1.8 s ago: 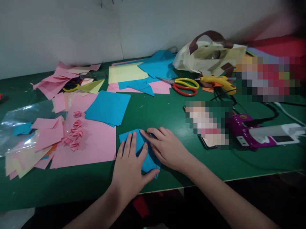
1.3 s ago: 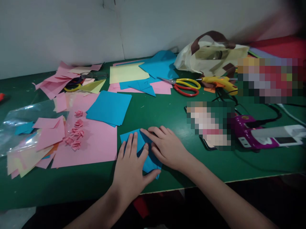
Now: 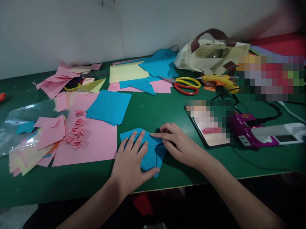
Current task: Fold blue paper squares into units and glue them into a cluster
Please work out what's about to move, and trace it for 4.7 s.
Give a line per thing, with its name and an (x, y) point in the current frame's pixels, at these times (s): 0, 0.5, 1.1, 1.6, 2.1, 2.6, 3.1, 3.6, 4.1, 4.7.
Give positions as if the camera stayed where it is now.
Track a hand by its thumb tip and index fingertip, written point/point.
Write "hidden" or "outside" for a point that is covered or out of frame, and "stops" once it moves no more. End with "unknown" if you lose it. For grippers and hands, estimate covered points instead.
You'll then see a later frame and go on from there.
folded blue origami paper: (147, 150) (148, 149) (150, 145) (151, 141) (150, 137) (150, 138) (149, 137) stops
left hand: (158, 168)/(149, 143) (157, 167)/(148, 143) (160, 166)/(148, 138) (143, 150)/(146, 142) (139, 148)/(146, 141) (142, 152)/(145, 144) (146, 160)/(148, 160) (142, 165)/(147, 157) (141, 167)/(147, 161) (142, 169)/(150, 156)
right hand: (164, 139)/(150, 136) (169, 144)/(166, 144) (162, 164)/(161, 151) (161, 176)/(159, 152) (157, 158)/(155, 152) (164, 159)/(161, 159) (157, 142)/(162, 145) (156, 139)/(160, 143) stops

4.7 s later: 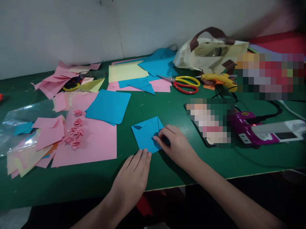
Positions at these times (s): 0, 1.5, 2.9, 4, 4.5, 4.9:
folded blue origami paper: (148, 135) (149, 134) (158, 149) (153, 154) (153, 157) (153, 157)
left hand: (142, 168)/(151, 155) (150, 172)/(151, 155) (159, 164)/(148, 146) (147, 158)/(145, 144) (151, 157)/(148, 142) (150, 156)/(150, 137)
right hand: (156, 137)/(161, 142) (153, 147)/(152, 133) (170, 145)/(164, 134) (167, 136)/(163, 134) (166, 142)/(153, 137) (164, 144)/(154, 139)

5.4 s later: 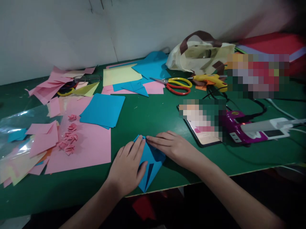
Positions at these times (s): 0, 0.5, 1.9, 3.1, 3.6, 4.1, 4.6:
left hand: (145, 160)/(145, 140) (145, 160)/(146, 141) (145, 160)/(146, 141) (148, 162)/(150, 142) (150, 164)/(152, 147) stops
right hand: (157, 149)/(148, 142) (157, 149)/(147, 143) (159, 146)/(147, 142) (165, 152)/(150, 144) (154, 150)/(143, 139) (163, 146)/(156, 144) (157, 150)/(161, 143)

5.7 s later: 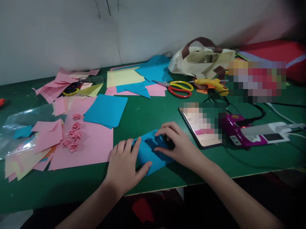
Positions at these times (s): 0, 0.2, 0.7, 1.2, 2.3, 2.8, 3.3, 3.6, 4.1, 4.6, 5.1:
folded blue origami paper: (150, 153) (149, 147) (144, 134) stops
left hand: (148, 160)/(140, 138) (153, 164)/(137, 139) (149, 162)/(139, 144) (143, 166)/(145, 152) (143, 167)/(147, 153) (150, 174)/(148, 154) (148, 173)/(150, 154) (149, 173)/(149, 153) (149, 174)/(149, 154) (155, 180)/(148, 153) (151, 182)/(147, 154)
right hand: (157, 147)/(155, 138) (154, 150)/(152, 141) (163, 142)/(157, 145) (161, 151)/(160, 149) (157, 141)/(162, 147) (157, 141)/(162, 147) (157, 142)/(164, 147) (157, 142)/(164, 147) (157, 140)/(164, 147) (157, 140)/(163, 146) (163, 146)/(151, 151)

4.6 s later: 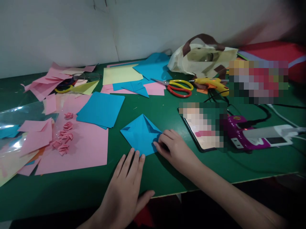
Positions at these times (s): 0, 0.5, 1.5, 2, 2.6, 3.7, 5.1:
left hand: (152, 186)/(145, 157) (148, 188)/(144, 157) (150, 188)/(146, 156) (151, 189)/(146, 157) (152, 191)/(147, 156) (148, 187)/(146, 156) (128, 154)/(132, 148)
right hand: (155, 142)/(161, 149) (161, 149)/(148, 154) (157, 147)/(161, 147) (156, 144)/(163, 147) (158, 147)/(153, 157) (164, 154)/(157, 151) (150, 143)/(146, 134)

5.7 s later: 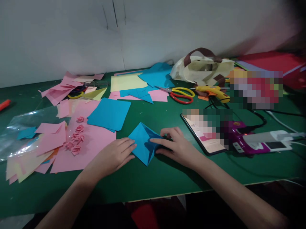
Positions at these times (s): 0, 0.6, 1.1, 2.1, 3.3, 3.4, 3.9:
left hand: (135, 155)/(138, 146) (130, 149)/(138, 144) (129, 147)/(137, 141) (134, 151)/(139, 146) stops
right hand: (158, 148)/(152, 140) (156, 149)/(154, 140) (156, 146)/(149, 139) (154, 148)/(151, 149) (159, 147)/(149, 144) (158, 146)/(151, 144) (156, 149)/(152, 142)

